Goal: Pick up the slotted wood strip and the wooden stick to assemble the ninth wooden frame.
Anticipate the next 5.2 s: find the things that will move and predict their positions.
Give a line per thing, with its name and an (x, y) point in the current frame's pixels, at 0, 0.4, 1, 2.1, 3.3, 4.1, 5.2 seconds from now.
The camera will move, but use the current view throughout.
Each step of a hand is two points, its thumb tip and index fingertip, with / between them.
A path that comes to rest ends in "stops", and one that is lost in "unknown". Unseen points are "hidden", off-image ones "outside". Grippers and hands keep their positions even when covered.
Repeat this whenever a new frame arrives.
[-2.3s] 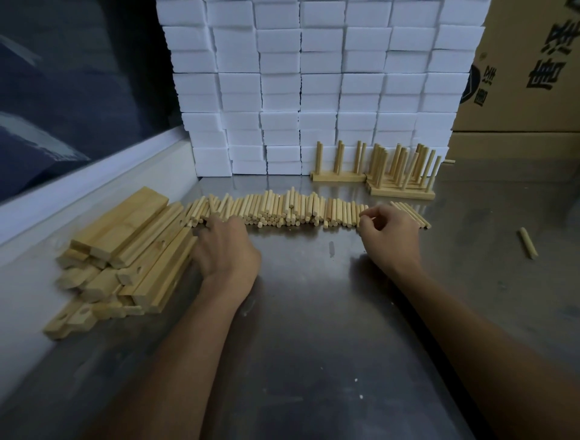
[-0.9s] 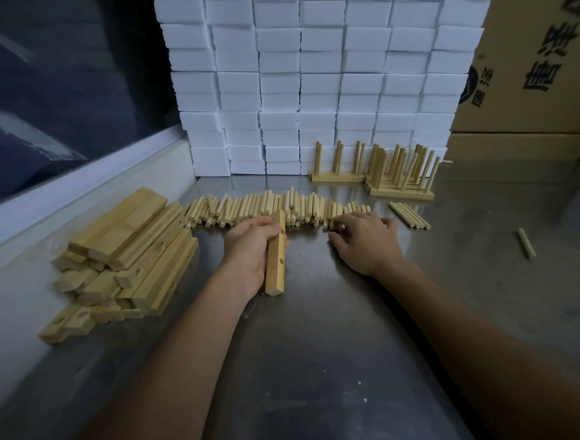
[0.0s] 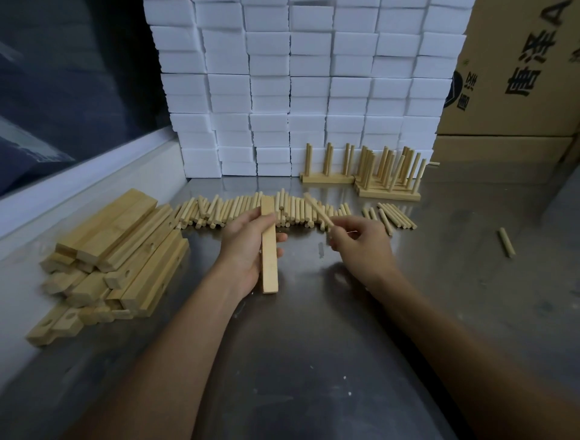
wooden strip with holes: (269, 245) (269, 248) (281, 253) (282, 265) (281, 272) (272, 260) (271, 256)
wooden dowel stick: (320, 211) (304, 238) (316, 225) (324, 230) (324, 238) (285, 202) (277, 196)
left hand: (275, 218)/(277, 211) (290, 218)/(289, 218) (279, 208)/(303, 220) (302, 217)/(314, 212) (298, 223)/(309, 231) (272, 224)/(286, 230) (266, 216)/(284, 228)
right hand: (335, 225)/(325, 219) (296, 238)/(295, 236) (310, 220)/(310, 220) (315, 225)/(323, 228) (324, 221)/(317, 223) (335, 232)/(344, 244) (298, 231)/(295, 236)

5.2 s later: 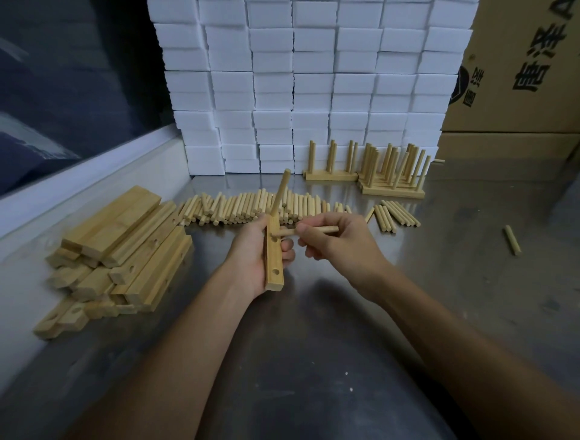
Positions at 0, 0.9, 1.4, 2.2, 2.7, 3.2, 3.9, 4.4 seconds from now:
wooden strip with holes: (274, 252) (277, 259) (277, 259) (280, 258) (281, 258) (277, 256) (275, 250) (274, 238)
wooden dowel stick: (280, 192) (294, 204) (300, 208) (297, 208) (295, 202) (289, 201) (273, 189) (277, 180)
wooden dowel stick: (306, 231) (287, 233) (287, 241) (287, 241) (301, 225) (294, 224) (277, 213) (279, 201)
wooden dowel stick: hidden hidden hidden hidden hidden hidden (357, 219) (363, 205)
left hand: (268, 212)/(287, 224) (273, 225)/(290, 227) (280, 223)/(294, 230) (276, 224)/(292, 223) (275, 219)/(292, 225) (272, 219)/(291, 230) (273, 224)/(294, 223) (269, 214)/(288, 220)
right hand: (301, 227)/(298, 232) (282, 233)/(289, 236) (287, 239)/(310, 237) (290, 227)/(305, 226) (324, 192)/(327, 217) (337, 229)/(348, 228) (351, 235)/(363, 243) (369, 226)/(358, 228)

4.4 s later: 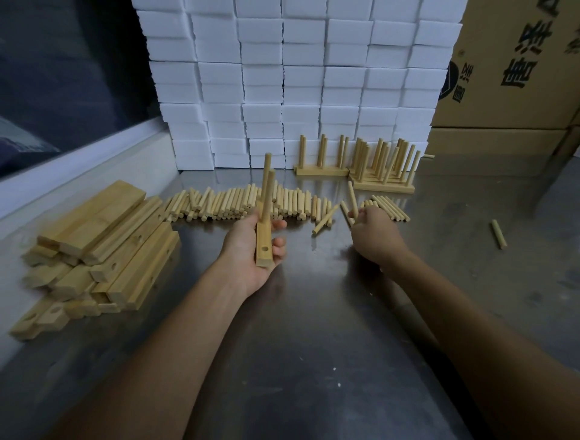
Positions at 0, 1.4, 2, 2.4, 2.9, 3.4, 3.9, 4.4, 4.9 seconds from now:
wooden strip with holes: (264, 234) (266, 229) (264, 231) (269, 230) (268, 230) (273, 232) (281, 225) (283, 221) (309, 194)
wooden dowel stick: (266, 175) (280, 180) (280, 186) (284, 185) (288, 185) (293, 188) (277, 179) (268, 179) (296, 161)
wooden dowel stick: (268, 196) (282, 200) (286, 206) (280, 211) (277, 215) (282, 218) (304, 199) (304, 188) (329, 164)
wooden dowel stick: (353, 201) (296, 230) (280, 238) (278, 240) (276, 243) (301, 234) (321, 228) (336, 197) (355, 172)
left hand: (258, 210)/(278, 216) (264, 214)/(279, 220) (262, 216)/(275, 218) (267, 218)/(280, 221) (270, 214)/(277, 216) (273, 225)/(281, 220) (277, 221)/(286, 217) (290, 224)/(292, 217) (255, 228)/(259, 226)
right hand: (360, 221)/(348, 224) (291, 229)/(285, 233) (281, 231)/(282, 234) (276, 224)/(279, 230) (278, 228)/(298, 232) (276, 238)/(295, 224) (313, 218)/(321, 219) (294, 235)/(285, 212) (318, 198)/(309, 192)

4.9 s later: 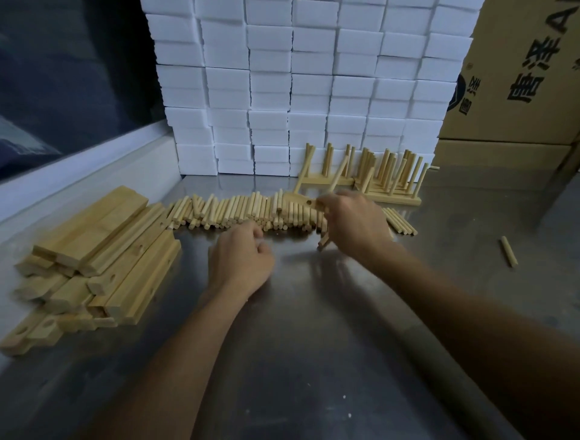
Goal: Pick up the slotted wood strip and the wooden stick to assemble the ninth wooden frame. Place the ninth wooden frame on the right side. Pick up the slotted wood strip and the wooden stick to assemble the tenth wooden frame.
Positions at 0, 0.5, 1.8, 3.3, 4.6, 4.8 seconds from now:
wooden strip with holes: (317, 204) (325, 190) (328, 185) stops
wooden dowel stick: (339, 174) (330, 165) stops
wooden dowel stick: (365, 183) (351, 165) stops
wooden strip with holes: (101, 229) (101, 229) (101, 229) (97, 231) (286, 257) (294, 258)
left hand: (260, 239)/(264, 236) (269, 236)/(269, 236) (268, 238)/(268, 237) (176, 222)/(173, 212) (280, 214)/(276, 205) (297, 218)/(290, 210)
right hand: (325, 209)/(316, 201) (337, 186)/(331, 188) (329, 185)/(330, 193) (336, 233)/(328, 233) (329, 236)/(335, 238) (333, 241)/(332, 241)

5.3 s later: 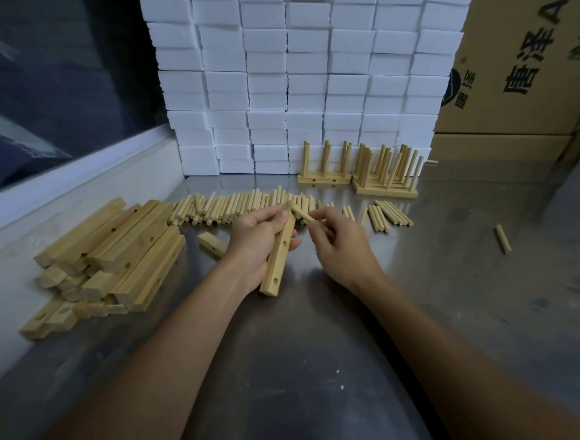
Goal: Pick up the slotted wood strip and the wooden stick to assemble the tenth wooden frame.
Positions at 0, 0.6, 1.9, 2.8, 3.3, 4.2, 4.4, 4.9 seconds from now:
wooden strip with holes: (279, 249) (276, 248) (296, 243) (266, 242) (266, 241) (266, 238) (263, 231) (268, 232)
wooden dowel stick: (308, 218) (313, 217) (330, 219) (293, 203) (292, 198) (291, 196) (287, 187) (302, 190)
wooden dowel stick: hidden hidden hidden hidden hidden (332, 240) (328, 224) (293, 232)
left hand: (287, 216)/(289, 208) (294, 211)/(293, 203) (315, 230)/(317, 202) (265, 224)/(261, 205) (264, 223)/(264, 207) (268, 219)/(269, 209) (266, 210)/(274, 205) (268, 212)/(281, 215)
right hand: (311, 220)/(305, 219) (310, 209)/(315, 220) (335, 211)/(328, 221) (316, 231)/(329, 237) (343, 231)/(346, 236) (332, 245)/(335, 234) (329, 233)/(326, 218) (289, 231)/(283, 223)

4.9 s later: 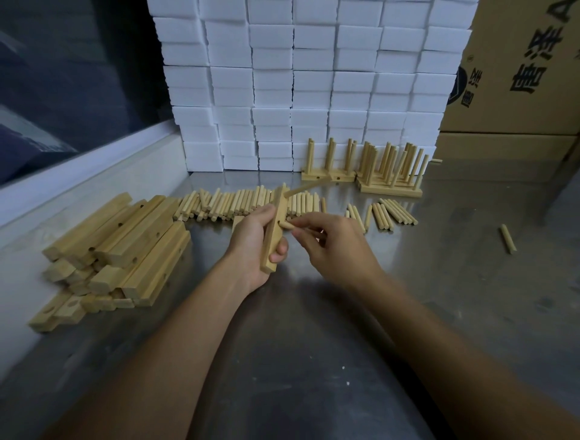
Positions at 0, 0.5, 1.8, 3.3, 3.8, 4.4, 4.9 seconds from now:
wooden strip with holes: (274, 229) (283, 227) (290, 226) (294, 234) (266, 238) (267, 229) (270, 224)
wooden dowel stick: (307, 187) (323, 200) (333, 203) (330, 218) (285, 195) (284, 185) (296, 181)
wooden dowel stick: (299, 230) (296, 228) (300, 230) hidden (292, 214) (292, 204) (297, 203)
wooden dowel stick: hidden hidden hidden (349, 216) (347, 216) (343, 225) (338, 227)
left hand: (273, 209)/(286, 212) (284, 207)/(283, 197) (291, 207)/(289, 193) (293, 217)/(303, 238) (257, 218)/(270, 221) (266, 218)/(279, 215) (268, 223)/(284, 221)
right hand: (295, 228)/(289, 220) (297, 223)/(305, 238) (302, 232)/(307, 246) (303, 237)/(307, 259) (343, 218)/(338, 232) (342, 233)/(351, 241) (341, 233)/(340, 232)

